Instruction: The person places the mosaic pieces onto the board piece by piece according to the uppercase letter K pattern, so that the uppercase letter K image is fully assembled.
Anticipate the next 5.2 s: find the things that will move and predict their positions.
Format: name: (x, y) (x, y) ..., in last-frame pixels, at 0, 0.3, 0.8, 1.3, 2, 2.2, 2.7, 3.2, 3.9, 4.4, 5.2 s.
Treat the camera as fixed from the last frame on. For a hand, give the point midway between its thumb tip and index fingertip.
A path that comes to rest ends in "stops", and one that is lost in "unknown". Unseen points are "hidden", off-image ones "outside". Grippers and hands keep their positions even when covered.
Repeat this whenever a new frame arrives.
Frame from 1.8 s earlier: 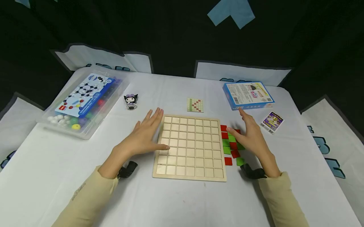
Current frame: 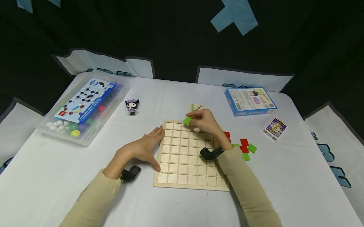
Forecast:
green square tile: (188, 120) (178, 122) (178, 125) stops
green square tile: (236, 146) (236, 146) (236, 146) (236, 146) (236, 146) (236, 146) (236, 146) (236, 146) (235, 136) (227, 124) (178, 130)
right hand: (184, 118) (175, 121) (175, 124) (175, 125) (182, 126) (200, 127) (234, 134) (230, 144) (229, 134) (221, 123) (175, 128)

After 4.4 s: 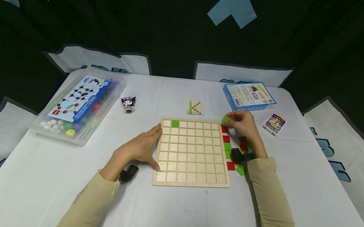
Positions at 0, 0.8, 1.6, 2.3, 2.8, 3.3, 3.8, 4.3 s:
green square tile: (226, 120) (175, 128) (174, 130) stops
right hand: (220, 119) (172, 126) (171, 129) (172, 129) (197, 124) (240, 128) (248, 138) (246, 140)

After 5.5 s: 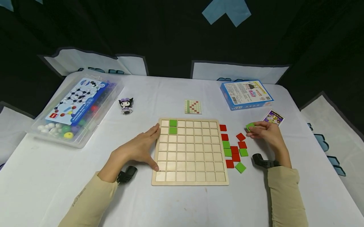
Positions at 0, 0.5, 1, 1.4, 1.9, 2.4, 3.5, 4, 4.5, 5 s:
green square tile: (250, 127) (247, 126) (230, 120) (203, 120) (176, 129) (172, 136) stops
right hand: (246, 126) (244, 124) (226, 119) (200, 118) (175, 128) (169, 134) (170, 135) (169, 137) (195, 131) (235, 142)

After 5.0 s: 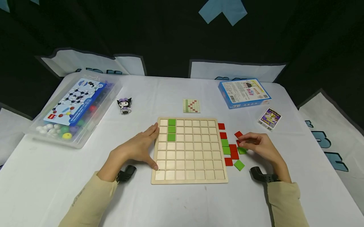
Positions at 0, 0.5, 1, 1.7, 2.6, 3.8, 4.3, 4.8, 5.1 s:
green square tile: (242, 151) (241, 147) (245, 142) (228, 130) (172, 141) (171, 145) stops
right hand: (234, 140) (235, 147) (239, 142) (222, 127) (167, 140) (167, 143) (169, 145) (169, 146) (179, 142)

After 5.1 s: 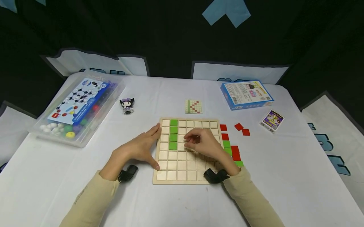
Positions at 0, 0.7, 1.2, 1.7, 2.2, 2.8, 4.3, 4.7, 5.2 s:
green square tile: (227, 144) (227, 144) (229, 146) (228, 148) (229, 141) (230, 133) (180, 138) (174, 148) (173, 155)
right hand: (181, 142) (222, 139) (224, 146) (224, 148) (223, 143) (223, 134) (175, 137) (170, 146) (168, 154)

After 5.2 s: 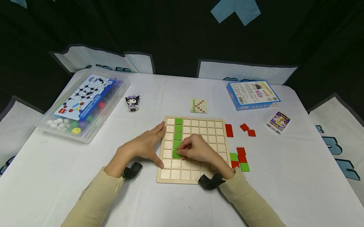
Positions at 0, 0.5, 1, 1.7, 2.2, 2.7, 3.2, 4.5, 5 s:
green square tile: (234, 157) (234, 157) (234, 157) (234, 157) (235, 157) (234, 153) (236, 149) (236, 147) (234, 141)
right hand: (173, 152) (177, 151) (178, 151) (215, 145) (228, 149) (228, 149) (230, 147) (230, 146) (229, 139)

